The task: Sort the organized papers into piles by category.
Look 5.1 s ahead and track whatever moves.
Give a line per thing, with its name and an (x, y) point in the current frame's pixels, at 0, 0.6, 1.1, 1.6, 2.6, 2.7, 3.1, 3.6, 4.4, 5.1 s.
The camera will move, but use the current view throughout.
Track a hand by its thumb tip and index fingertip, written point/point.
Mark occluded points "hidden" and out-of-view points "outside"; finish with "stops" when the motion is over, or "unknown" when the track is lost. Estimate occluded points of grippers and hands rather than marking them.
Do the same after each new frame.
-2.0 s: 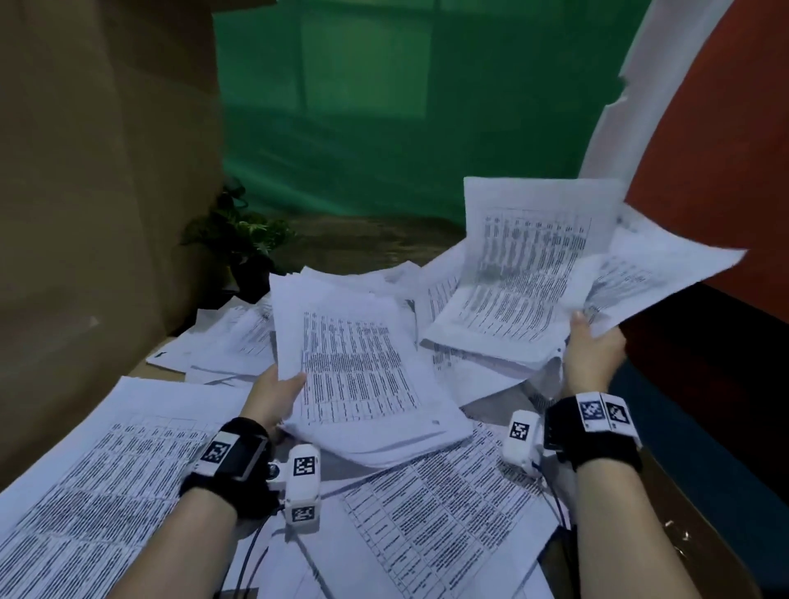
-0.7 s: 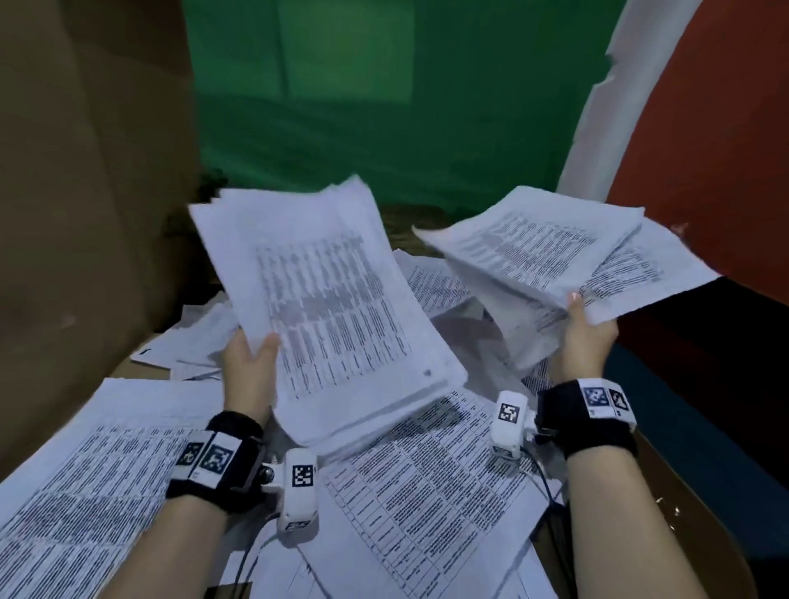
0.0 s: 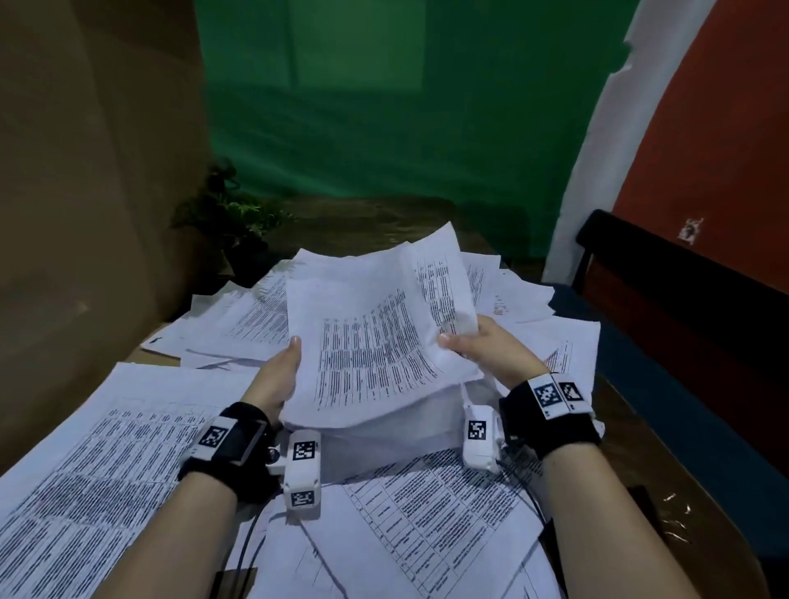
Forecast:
thick stack of printed papers: (370, 383) (364, 361) (357, 356) (355, 355) (351, 356) (351, 350) (309, 308) (321, 316) (358, 368) (358, 338)
few printed sheets: (388, 333) (525, 243) hidden hidden hidden hidden hidden hidden hidden hidden
few printed sheets: (432, 513) (432, 513) (432, 513) (432, 513) (432, 513) (432, 513) (432, 513) (494, 257) (370, 317) (470, 296)
left hand: (299, 336)/(313, 355) (302, 356)/(310, 358) (313, 346)/(308, 352) (314, 366)/(308, 357) (301, 364)/(305, 359) (298, 359)/(299, 352) (274, 334)/(276, 331) (286, 335)/(283, 326) (294, 336)/(303, 348) (316, 352)/(312, 334)
right hand: (440, 337)/(432, 328) (549, 297)/(548, 291) (415, 349)/(418, 356) (472, 329)/(476, 320) (437, 357)/(418, 359) (479, 320)/(471, 314) (477, 370)/(501, 352) (542, 316)/(546, 314) (428, 345)/(426, 329) (541, 317)/(528, 306)

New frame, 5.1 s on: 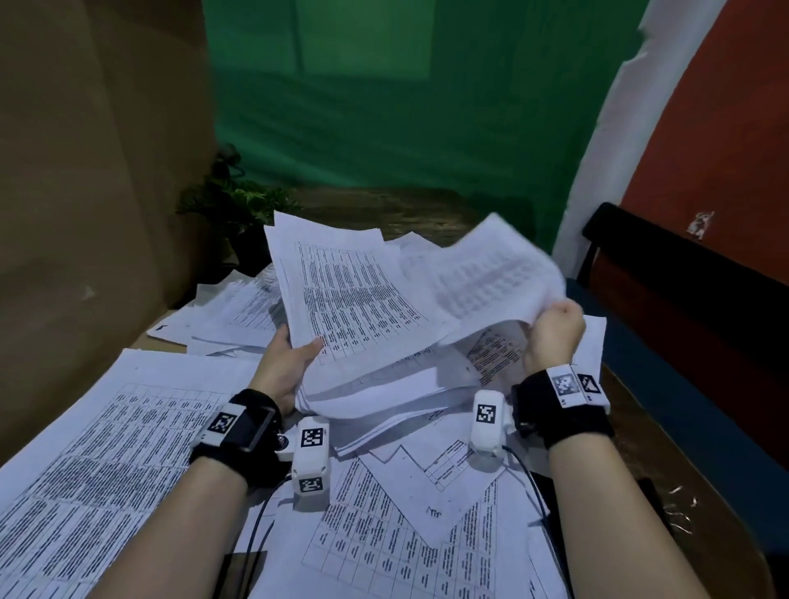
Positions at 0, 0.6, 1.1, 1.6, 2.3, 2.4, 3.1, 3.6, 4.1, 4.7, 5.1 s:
thick stack of printed papers: (364, 327) (368, 355) (377, 355) (371, 345) (437, 148) (434, 167) (442, 176) (441, 220) (466, 227) (441, 333) (433, 320)
few printed sheets: (487, 282) (441, 319) (380, 339) hidden hidden hidden hidden hidden hidden hidden hidden
left hand: (322, 340)/(318, 323) (329, 359)/(334, 342) (291, 312)/(333, 329) (334, 364)/(332, 345) (327, 175)/(326, 170) (302, 142)/(298, 134) (306, 113)/(310, 123) (316, 121)/(322, 111) (346, 282)/(351, 277) (299, 282)/(309, 268) (299, 299)/(310, 292)
right hand: (548, 309)/(536, 298) (471, 325)/(480, 334) (481, 345)/(457, 329) (426, 345)/(451, 353) (498, 183)/(493, 189) (515, 156)/(505, 153) (507, 142)/(510, 120) (514, 145)/(513, 131) (545, 237)/(538, 226) (540, 277)/(537, 277) (535, 269)/(518, 286)

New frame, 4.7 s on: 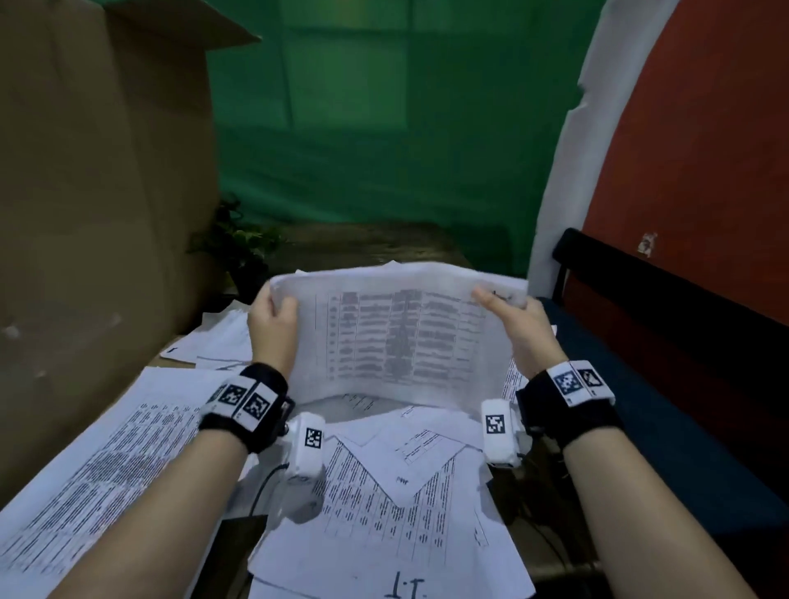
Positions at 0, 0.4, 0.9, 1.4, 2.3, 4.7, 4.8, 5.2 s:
thick stack of printed papers: (401, 336) (395, 327) (396, 337) (364, 275) (148, 534) (106, 467) stops
loose stack of printed papers: hidden hidden hidden hidden hidden (346, 364) (350, 374) (333, 407)
few printed sheets: hidden hidden hidden hidden (371, 356) hidden (517, 302) (392, 341)
left hand: (289, 301)/(297, 290) (289, 315)/(298, 309) (300, 313)/(306, 310) (281, 298)/(279, 287) (244, 260)/(267, 256) (291, 381)/(305, 365) (291, 381)/(305, 368) (298, 351)/(318, 357)
right hand: (473, 290)/(472, 290) (468, 284)/(462, 298) (457, 302)/(460, 302) (390, 310)/(389, 324) (221, 439)/(220, 453) unknown

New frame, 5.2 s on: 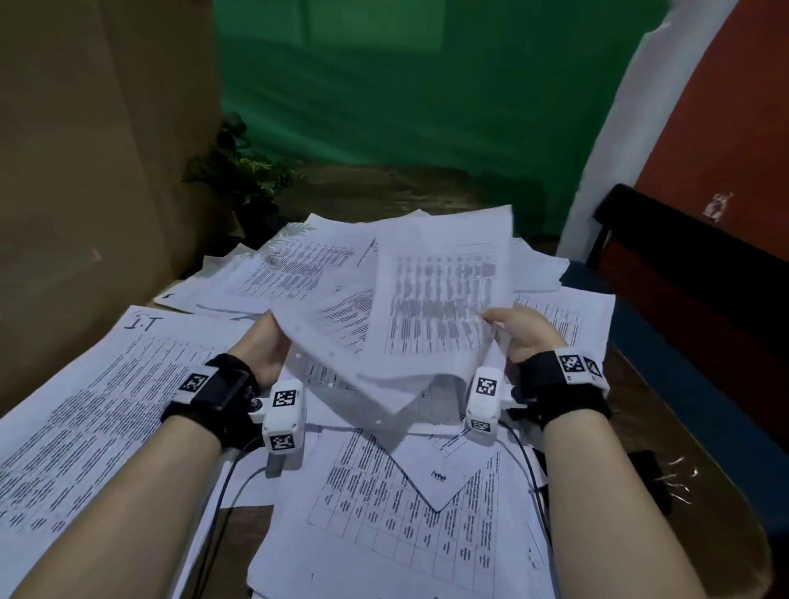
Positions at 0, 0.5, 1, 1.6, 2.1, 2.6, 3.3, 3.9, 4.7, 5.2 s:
loose stack of printed papers: (351, 377) (348, 371) (352, 325) (386, 334) (368, 310) (351, 294) (384, 326) (383, 345) (323, 286) (371, 309)
few printed sheets: (425, 303) (430, 295) (450, 290) hidden hidden hidden hidden hidden hidden hidden
printed table sheet: hidden hidden hidden (517, 336) (510, 321) (498, 330) (412, 316) hidden hidden hidden
printed table sheet: hidden hidden hidden hidden hidden hidden hidden (496, 326) (479, 330) (583, 205)
left hand: (312, 307)/(335, 317) (306, 297)/(329, 329) (325, 328)/(323, 328) (334, 331)/(324, 320) (306, 325)/(286, 284) (280, 323)/(272, 289) (301, 321)/(312, 322) (331, 341)/(313, 307) (277, 300)/(279, 296) (305, 305)/(317, 315)
right hand: (479, 315)/(475, 315) (481, 319)/(469, 302) (494, 310)/(493, 303) (554, 306)/(605, 317) (563, 324)/(564, 319) (575, 290)/(605, 267) (465, 305)/(461, 315) (515, 325)/(543, 329) (500, 332)/(524, 333) (605, 263)/(596, 265)

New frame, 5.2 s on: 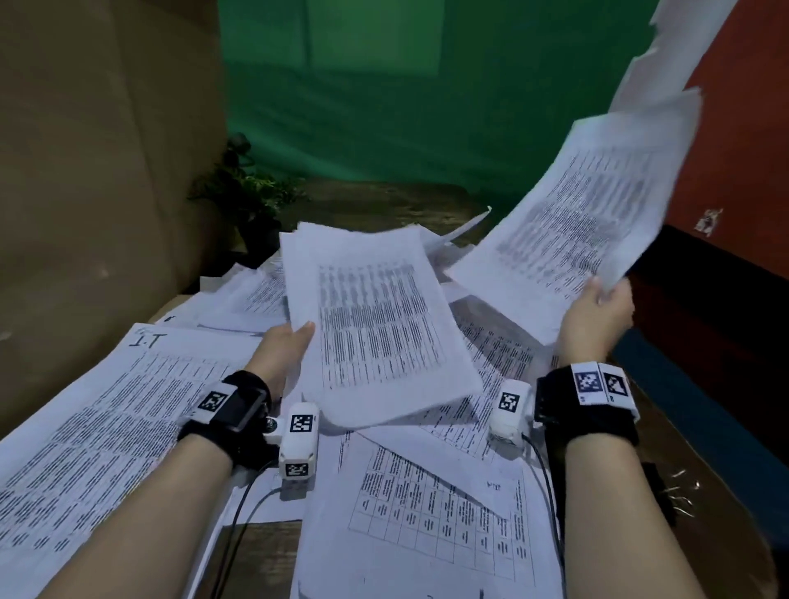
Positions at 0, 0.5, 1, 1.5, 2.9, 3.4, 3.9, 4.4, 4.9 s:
loose stack of printed papers: (374, 324) (368, 344) (378, 333) (373, 333) (374, 329) (372, 323) (375, 350) (379, 352) (383, 340)
printed table sheet: (579, 222) (372, 336) hidden hidden hidden hidden hidden hidden hidden
printed table sheet: hidden hidden (485, 374) (487, 300) hidden hidden hidden hidden hidden
printed table sheet: hidden hidden hidden hidden (495, 338) (562, 250) (403, 326) (388, 334) hidden
hole-punched sheet marked I.T: (432, 506) (432, 506) (432, 506) (432, 506) (432, 506) (432, 506) (432, 506) (432, 506) (431, 483)
left hand: (309, 319)/(320, 329) (321, 308)/(317, 326) (322, 340)/(328, 330) (316, 333)/(323, 330) (320, 335)/(322, 322) (311, 329)/(314, 325) (316, 337)/(324, 341) (314, 309)/(320, 321) (327, 344)/(327, 339)
right hand: (602, 278)/(594, 280) (417, 357)/(423, 362) (510, 341)/(523, 337) (479, 337)/(488, 349) (511, 319)/(535, 327) (596, 290)/(599, 287) (439, 339)/(426, 340) (434, 353)/(432, 348) (513, 375)/(534, 383)

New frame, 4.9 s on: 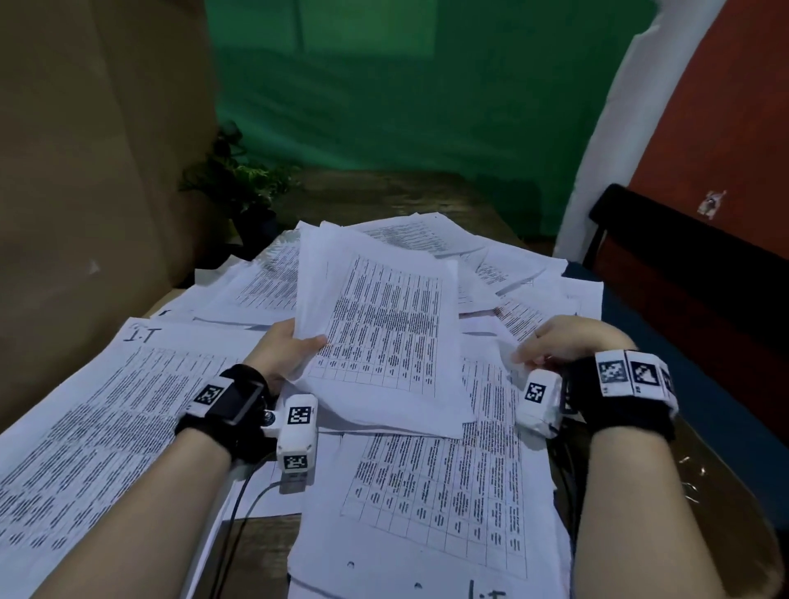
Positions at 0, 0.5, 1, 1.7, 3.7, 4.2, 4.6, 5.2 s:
loose stack of printed papers: (382, 331) (381, 323) (368, 311) (376, 350) (383, 355) (385, 358) (311, 251) (286, 252)
hole-punched sheet marked I.T: (432, 475) (482, 413) (489, 313) (404, 308) (393, 356) hidden hidden hidden
printed table sheet: hidden (427, 525) (427, 525) (427, 525) (439, 264) (390, 359) (321, 250) (292, 238)
printed table sheet: hidden hidden hidden hidden hidden hidden (418, 355) (463, 310)
left hand: (325, 336)/(325, 331) (326, 333)/(328, 331) (318, 327)/(319, 321) (311, 323)/(317, 324) (287, 303)/(331, 337) (330, 349)/(335, 337) (275, 297)/(300, 297) (279, 294)/(298, 296)
right hand: (514, 364)/(535, 371) (491, 308)/(505, 322) (491, 343)/(502, 338) (450, 323)/(447, 321) (493, 308)/(491, 301) (471, 283)/(467, 304) (480, 297)/(490, 286) (548, 285)/(545, 290)

